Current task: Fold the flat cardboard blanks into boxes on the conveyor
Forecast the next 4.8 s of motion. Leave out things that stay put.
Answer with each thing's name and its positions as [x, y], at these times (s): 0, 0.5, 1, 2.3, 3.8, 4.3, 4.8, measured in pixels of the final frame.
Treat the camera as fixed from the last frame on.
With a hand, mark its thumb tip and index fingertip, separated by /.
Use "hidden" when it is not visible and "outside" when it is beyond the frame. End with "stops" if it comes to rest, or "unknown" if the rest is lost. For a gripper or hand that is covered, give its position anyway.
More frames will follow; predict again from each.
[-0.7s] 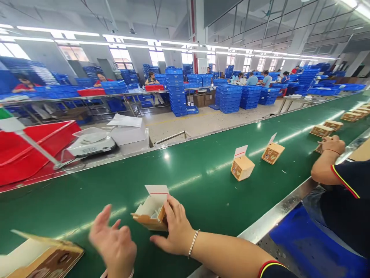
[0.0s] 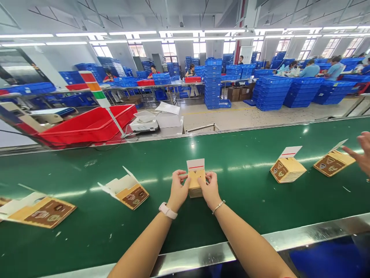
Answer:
small tan cardboard box: [197, 181] [206, 178] [278, 171] stops
small tan cardboard box: [128, 192] [128, 192] [152, 186] [201, 186] [246, 182] stops
small tan cardboard box: [40, 210] [40, 210] [40, 210] [40, 210] [40, 210] [40, 210] [175, 191]
left hand: [190, 178]/[186, 172] [202, 171]/[199, 168] [145, 181]/[135, 174] [201, 180]/[193, 172] [221, 177]/[218, 175] [143, 189]/[121, 185] [180, 198]/[172, 183]
right hand: [197, 179]/[203, 176] [209, 173]/[218, 167] [177, 211]/[171, 193] [203, 179]/[205, 172] [200, 199]/[194, 197] [191, 200]/[185, 193] [180, 204]/[176, 187]

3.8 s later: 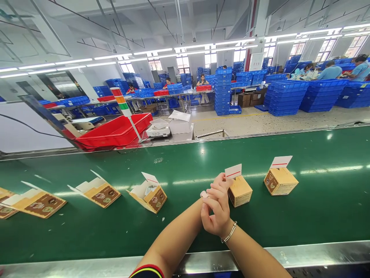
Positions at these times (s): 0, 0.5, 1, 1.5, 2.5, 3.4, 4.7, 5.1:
small tan cardboard box: [149, 195] [149, 195] [184, 194] [200, 193] [215, 193] [264, 187] stops
small tan cardboard box: [99, 192] [99, 192] [99, 192] [99, 192] [99, 192] [169, 187] [208, 197] [220, 192]
left hand: [229, 184]/[226, 181] [154, 191]/[136, 185] [188, 202]/[181, 186] [199, 189]/[198, 195] [216, 181]/[213, 178] [179, 188]/[162, 181] [211, 191]/[210, 183] [203, 181]/[200, 181]
right hand: [207, 204]/[201, 201] [198, 205]/[193, 198] [187, 208]/[185, 191] [203, 187]/[203, 194] [218, 177]/[219, 176] [190, 208]/[188, 191] [208, 190]/[213, 181] [224, 185]/[233, 179]

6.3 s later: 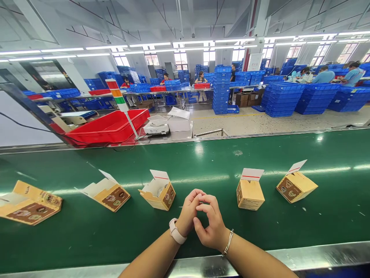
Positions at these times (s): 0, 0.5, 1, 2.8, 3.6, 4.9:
small tan cardboard box: [158, 192] [158, 192] [158, 192] [220, 189] [285, 188] [285, 188]
small tan cardboard box: [109, 194] [109, 194] [109, 194] [109, 194] [189, 186] [213, 189]
left hand: [205, 194]/[203, 198] [207, 197]/[205, 199] [208, 198]/[206, 201] [218, 181]/[207, 173] [183, 184]/[177, 175] [205, 179]/[202, 176]
right hand: [198, 219]/[196, 210] [199, 218]/[196, 212] [198, 219]/[195, 214] [218, 183]/[223, 175] [195, 207]/[196, 186] [215, 179]/[219, 175]

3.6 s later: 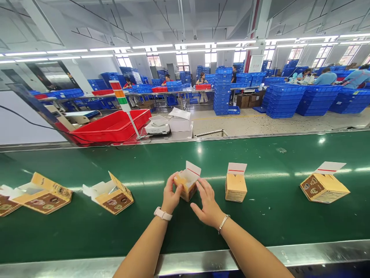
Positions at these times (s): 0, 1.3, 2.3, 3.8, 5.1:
small tan cardboard box: [187, 183] [213, 188] [301, 172] stops
small tan cardboard box: [112, 196] [112, 196] [112, 196] [206, 192] [241, 184]
left hand: [182, 182]/[176, 173] [204, 177]/[201, 174] [135, 186]/[101, 187] [202, 183]/[198, 184] [204, 199]/[201, 203]
right hand: [193, 204]/[194, 184] [213, 178]/[217, 174] [202, 203]/[206, 193] unknown

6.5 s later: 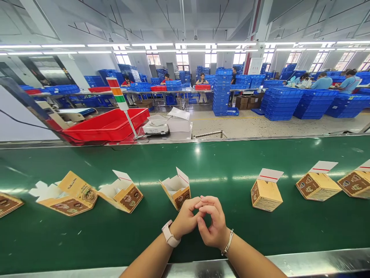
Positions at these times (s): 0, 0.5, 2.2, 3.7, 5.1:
small tan cardboard box: [178, 191] [178, 191] [222, 188] [333, 190] [333, 190]
small tan cardboard box: [123, 195] [123, 195] [123, 195] [205, 190] [248, 194]
small tan cardboard box: [68, 196] [68, 196] [68, 196] [68, 196] [189, 192]
left hand: [208, 207]/[202, 216] [180, 200]/[174, 193] [216, 179]/[210, 175] [199, 187]/[196, 191] [178, 192]/[176, 179]
right hand: [202, 219]/[198, 213] [203, 203]/[202, 193] unknown

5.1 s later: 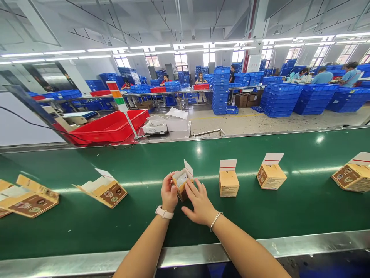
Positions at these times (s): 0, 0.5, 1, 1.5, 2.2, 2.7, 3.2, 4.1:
small tan cardboard box: [183, 184] [190, 184] [203, 187] [212, 183] [206, 184] [210, 185] [216, 181] [216, 181]
small tan cardboard box: [106, 190] [106, 190] [106, 190] [106, 190] [106, 190] [106, 190] [106, 190] [185, 188]
left hand: [174, 185]/[174, 175] [185, 182]/[178, 175] [203, 183]/[201, 179] [209, 176]/[208, 176] [208, 196]/[201, 176] [211, 201]/[204, 178] [148, 181]/[142, 176] [188, 184]/[182, 185]
right hand: [183, 209]/[182, 186] [189, 190]/[184, 186] [205, 182]/[207, 176] [213, 177]/[213, 172] [207, 181]/[207, 175] [206, 182]/[207, 176] [198, 198]/[192, 193] [193, 186]/[197, 189]

